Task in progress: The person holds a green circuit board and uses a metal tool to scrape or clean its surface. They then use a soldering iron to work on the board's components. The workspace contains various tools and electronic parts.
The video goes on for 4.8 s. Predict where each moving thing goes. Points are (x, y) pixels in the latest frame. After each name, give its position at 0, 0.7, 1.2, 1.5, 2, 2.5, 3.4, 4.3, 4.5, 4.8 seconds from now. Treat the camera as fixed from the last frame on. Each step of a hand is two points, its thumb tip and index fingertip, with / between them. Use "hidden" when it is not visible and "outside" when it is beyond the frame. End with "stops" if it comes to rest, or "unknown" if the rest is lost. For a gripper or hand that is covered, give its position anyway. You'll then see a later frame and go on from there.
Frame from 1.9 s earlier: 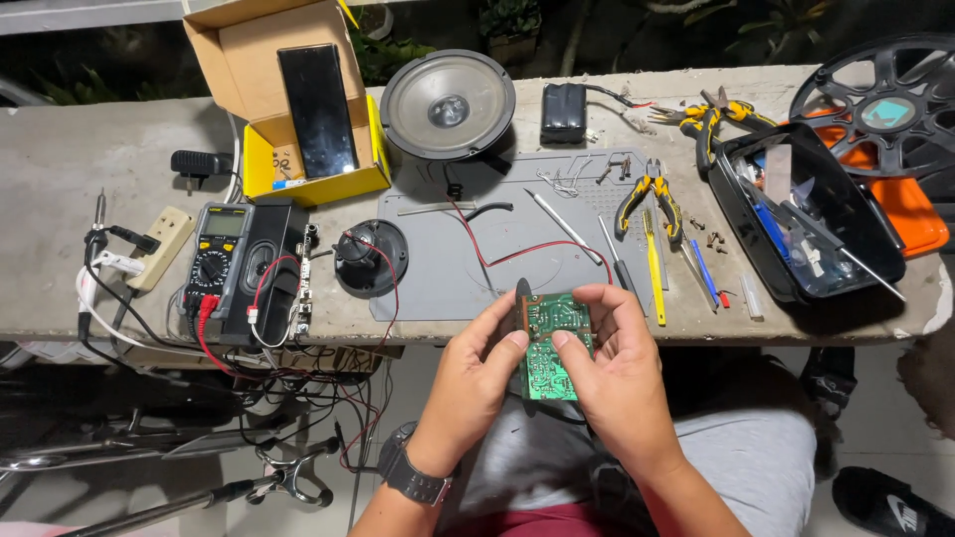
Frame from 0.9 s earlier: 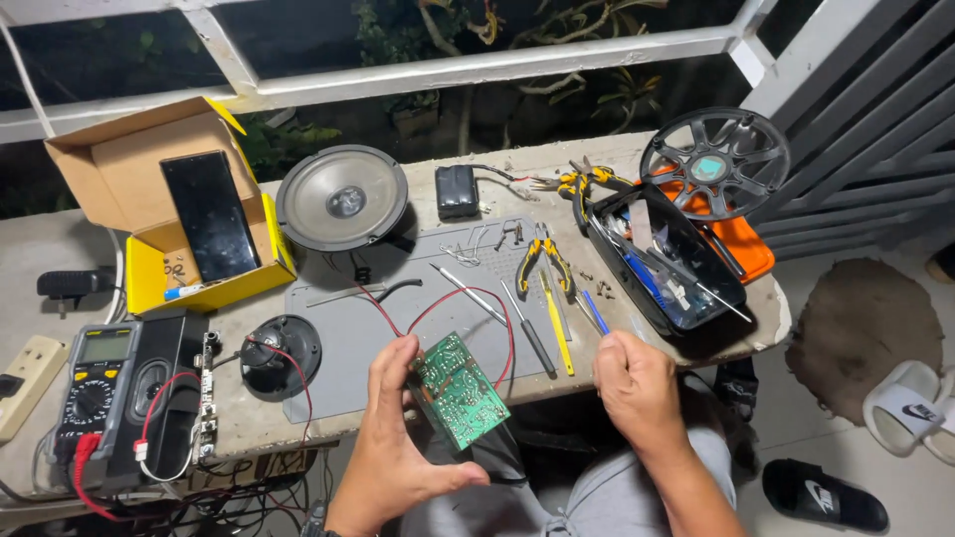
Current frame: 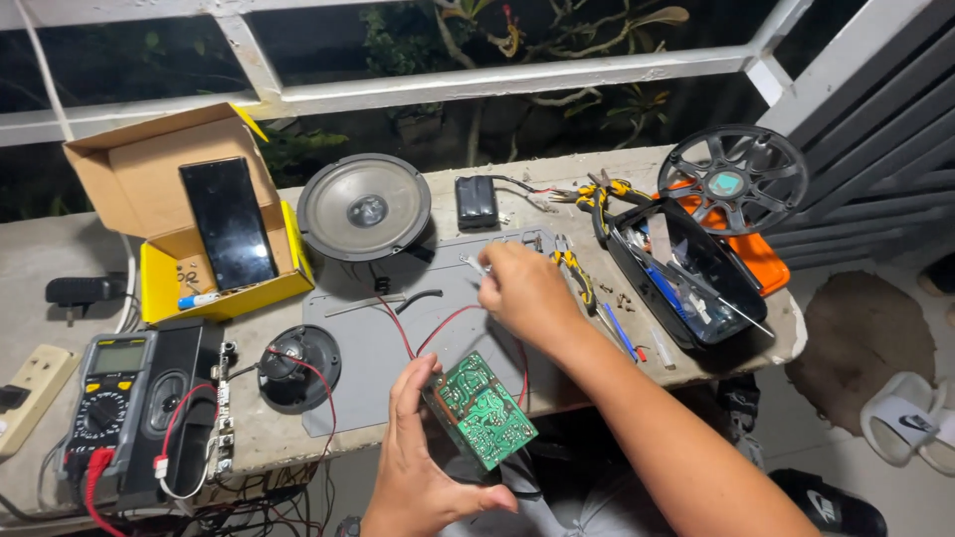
silver metal craft knife: (477, 267) (601, 419) (547, 465) (555, 469) (542, 469) (524, 465) (527, 458) (535, 451) stops
left hand: (509, 504)/(426, 363) (512, 493)/(416, 362) (504, 501)/(433, 388) (507, 507)/(459, 403) (507, 502)/(452, 409) stops
right hand: (489, 281)/(485, 264) (572, 423)/(553, 394) (500, 455)/(499, 440) (506, 444)/(505, 439) (498, 441)/(496, 439) (483, 449)/(483, 441) (489, 443)/(484, 442) (498, 435)/(491, 437) stops

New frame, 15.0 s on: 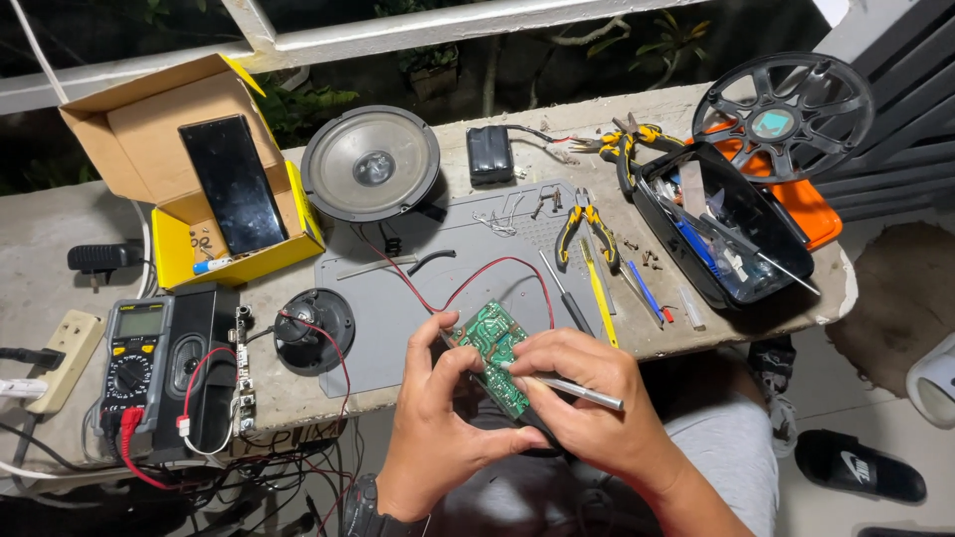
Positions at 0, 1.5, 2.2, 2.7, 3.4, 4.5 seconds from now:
green circuit board with black panel: (494, 357) (508, 345) (517, 356) stops
silver metal craft knife: (563, 385) (637, 307) (638, 299) (630, 272) (628, 289) (628, 289)
yellow-handled brush: (600, 295) (600, 295) (600, 295) (600, 295) (563, 359) (621, 288)
left hand: (543, 446)/(482, 368) (478, 377)/(450, 317) (547, 410)/(466, 308) (543, 442)/(466, 311) (530, 444)/(465, 320) (535, 439)/(470, 312)
right hand: (520, 376)/(515, 374) (621, 286)/(614, 278) (630, 306)/(622, 288) (614, 305)/(621, 285) (594, 384)/(576, 356) (651, 314)/(636, 289)

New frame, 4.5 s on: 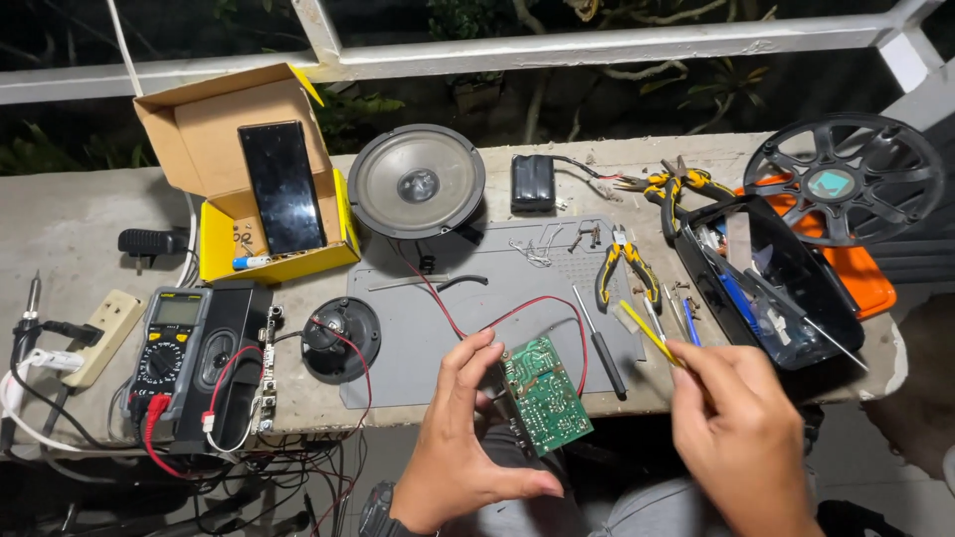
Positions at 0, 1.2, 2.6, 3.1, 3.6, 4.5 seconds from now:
green circuit board with black panel: (543, 395) (507, 372) stops
soldering iron: (22, 343) (22, 343) (22, 343) outside (538, 463) (788, 424)
left hand: (554, 489)/(501, 347) (540, 455)/(455, 350) outside outside unknown
right hand: (685, 372)/(672, 344) (542, 404)/(541, 353) (389, 533)/(368, 514) (298, 532)/(287, 512) outside/(477, 504) (808, 460)/(776, 429)

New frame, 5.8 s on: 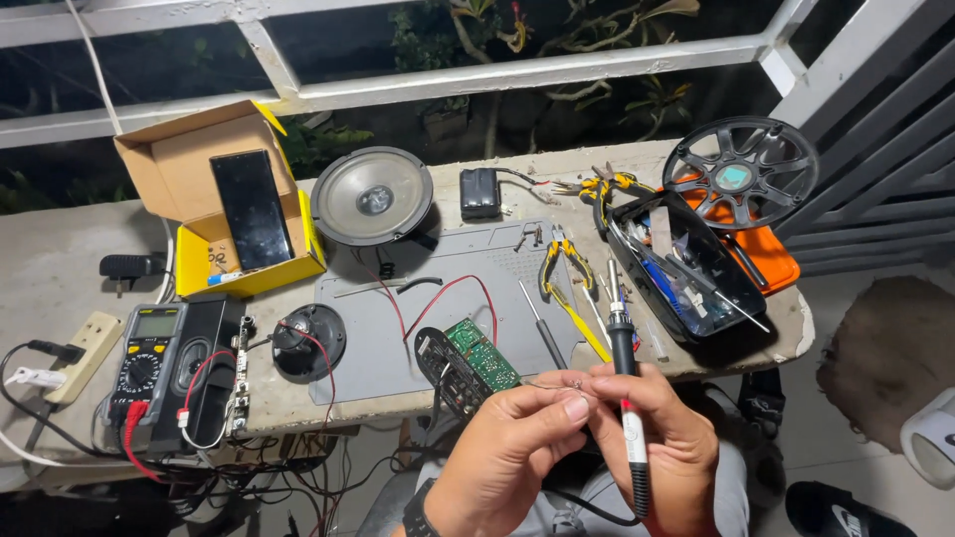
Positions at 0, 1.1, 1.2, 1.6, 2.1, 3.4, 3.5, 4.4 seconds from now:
soldering iron: (625, 365) (617, 371) (609, 375) (594, 380) (577, 376) (507, 363) (513, 365) (567, 355)
piece of solder wire: (571, 388) (560, 388) (551, 389) (526, 402) (525, 410) (412, 364) (415, 364) (434, 374)
left hand: (585, 405)/(598, 402) (559, 402)/(568, 387) (554, 404)/(550, 399) (522, 398)/(519, 383) (508, 407)/(516, 405) (393, 359)/(397, 362) (391, 359)/(396, 363) (403, 369)/(402, 374)
right hand: (581, 402)/(594, 384) (571, 405)/(580, 396) (563, 413)/(573, 401) (546, 423)/(558, 407) (540, 419)/(547, 406) (481, 403)/(484, 397) (491, 409)/(495, 391) (583, 345)/(567, 344)

